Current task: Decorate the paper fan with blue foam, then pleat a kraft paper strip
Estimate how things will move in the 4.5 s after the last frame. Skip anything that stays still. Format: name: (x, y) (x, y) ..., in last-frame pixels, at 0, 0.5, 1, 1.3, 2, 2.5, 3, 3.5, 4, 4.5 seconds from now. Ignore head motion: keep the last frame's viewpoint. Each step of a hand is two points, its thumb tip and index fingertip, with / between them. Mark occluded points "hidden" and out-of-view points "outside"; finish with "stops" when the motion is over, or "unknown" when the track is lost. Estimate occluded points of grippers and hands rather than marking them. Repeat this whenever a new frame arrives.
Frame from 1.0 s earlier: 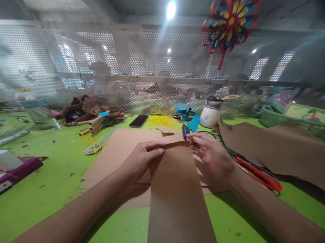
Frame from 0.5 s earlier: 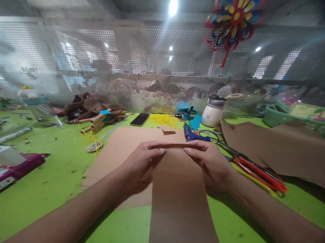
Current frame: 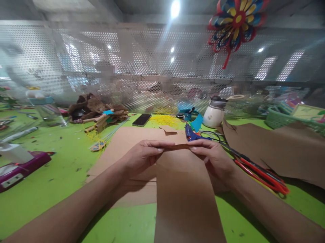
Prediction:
long kraft paper strip: (186, 195) (183, 196) (177, 201) (180, 202) (182, 205) (179, 203) (183, 204) (179, 201) stops
left hand: (167, 154)/(174, 147) (164, 153)/(170, 149) (171, 148)/(172, 154) (175, 163)/(176, 168) (176, 168)/(177, 174) (173, 168)/(168, 173) (172, 169)/(169, 173) (178, 164)/(173, 168) (175, 161)/(167, 166) (176, 162)/(167, 166)
right hand: (191, 150)/(190, 144) (191, 151)/(192, 147) (188, 160)/(186, 162) (185, 159)/(184, 162) (178, 163)/(180, 171) (180, 162)/(182, 170) (179, 163)/(183, 169) (178, 161)/(181, 166) (180, 157)/(184, 162) (179, 158)/(183, 164)

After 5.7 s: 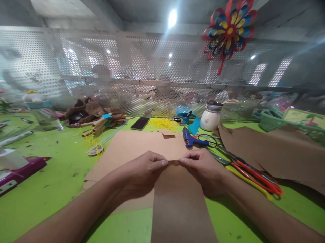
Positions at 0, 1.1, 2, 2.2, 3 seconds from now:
long kraft paper strip: (180, 204) (181, 207) (180, 211) (180, 210) (176, 193)
right hand: (179, 161)/(181, 165) (176, 166)/(183, 172) (175, 167)/(182, 174) (174, 169)/(181, 175) (175, 166)/(183, 171)

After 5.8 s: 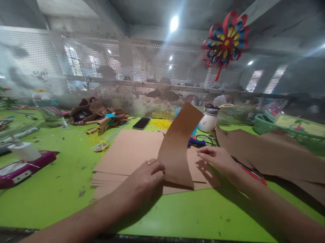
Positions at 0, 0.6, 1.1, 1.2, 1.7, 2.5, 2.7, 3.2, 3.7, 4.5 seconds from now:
long kraft paper strip: (178, 145) (172, 153) (173, 151) (173, 151) (173, 152) (173, 152) (173, 152) (173, 152) (173, 151) (173, 149)
left hand: (160, 180)/(161, 187) (168, 183)/(166, 188) (173, 176)/(170, 183) (173, 176)/(170, 182) (168, 177)/(167, 181) (169, 177)/(169, 182) (172, 179)/(177, 180) (170, 183)/(179, 181) (172, 183)/(171, 185) (174, 178)/(171, 181)
right hand: (197, 155)/(196, 156) (181, 183)/(182, 190) (187, 179)/(186, 185) (187, 179)/(186, 184) (188, 180)/(188, 184) (189, 181)/(188, 184) (191, 181)/(187, 183) (189, 183)/(183, 185) (183, 184)/(186, 190) (183, 178)/(183, 185)

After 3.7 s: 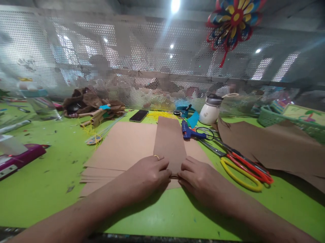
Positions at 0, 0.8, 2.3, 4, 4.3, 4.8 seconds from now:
long kraft paper strip: (170, 144) (170, 142) (170, 144) (168, 143) (169, 142) (184, 150)
left hand: (168, 178)/(167, 180) (170, 172)/(167, 175) (165, 168)/(162, 174) (159, 168)/(157, 172) (161, 165)/(159, 169) (168, 172)/(174, 163)
right hand: (180, 178)/(183, 184) (179, 173)/(180, 179) (188, 173)/(194, 182) (187, 169)/(189, 175) (186, 164)/(190, 169) (207, 140)/(207, 144)

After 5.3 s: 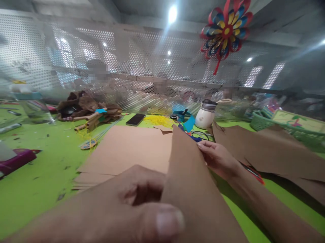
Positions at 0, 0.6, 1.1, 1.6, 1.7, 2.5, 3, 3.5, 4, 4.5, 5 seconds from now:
long kraft paper strip: (192, 189) (168, 211) (169, 214) (168, 214) (169, 213) (169, 214) (168, 214) (168, 210) (163, 207) (164, 203) (166, 202)
left hand: (174, 191)/(162, 200) (163, 166)/(159, 172) (164, 166)/(164, 169) (163, 165)/(163, 171) (162, 165)/(163, 172) (159, 170)/(157, 175) (157, 170)/(156, 175) (149, 163)/(154, 165) (167, 158)/(154, 171) (168, 165)/(164, 172) (169, 169)/(167, 176)
right hand: (196, 145)/(198, 149) (179, 165)/(179, 169) (173, 166)/(173, 169) (172, 165)/(173, 171) (174, 165)/(175, 170) (180, 168)/(183, 170) (182, 171)/(184, 171) (181, 168)/(183, 172) (179, 165)/(180, 173) (183, 166)/(173, 153) (174, 168)/(177, 174)

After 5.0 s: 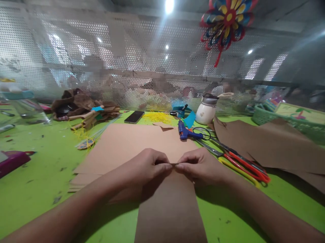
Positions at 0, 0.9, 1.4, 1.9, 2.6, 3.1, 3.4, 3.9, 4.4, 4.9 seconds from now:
long kraft paper strip: (168, 202) (174, 203) (176, 201) (177, 200) (184, 200) (175, 204) (170, 206) (167, 207) (165, 211) (168, 215)
left hand: (171, 168)/(168, 175) (171, 165)/(162, 176) (164, 160)/(151, 171) (165, 158)/(161, 165) (169, 161)/(168, 159) unknown
right hand: (176, 167)/(179, 173) (176, 164)/(178, 170) (182, 155)/(188, 160) (184, 150)/(191, 158) (187, 166)/(176, 149) unknown

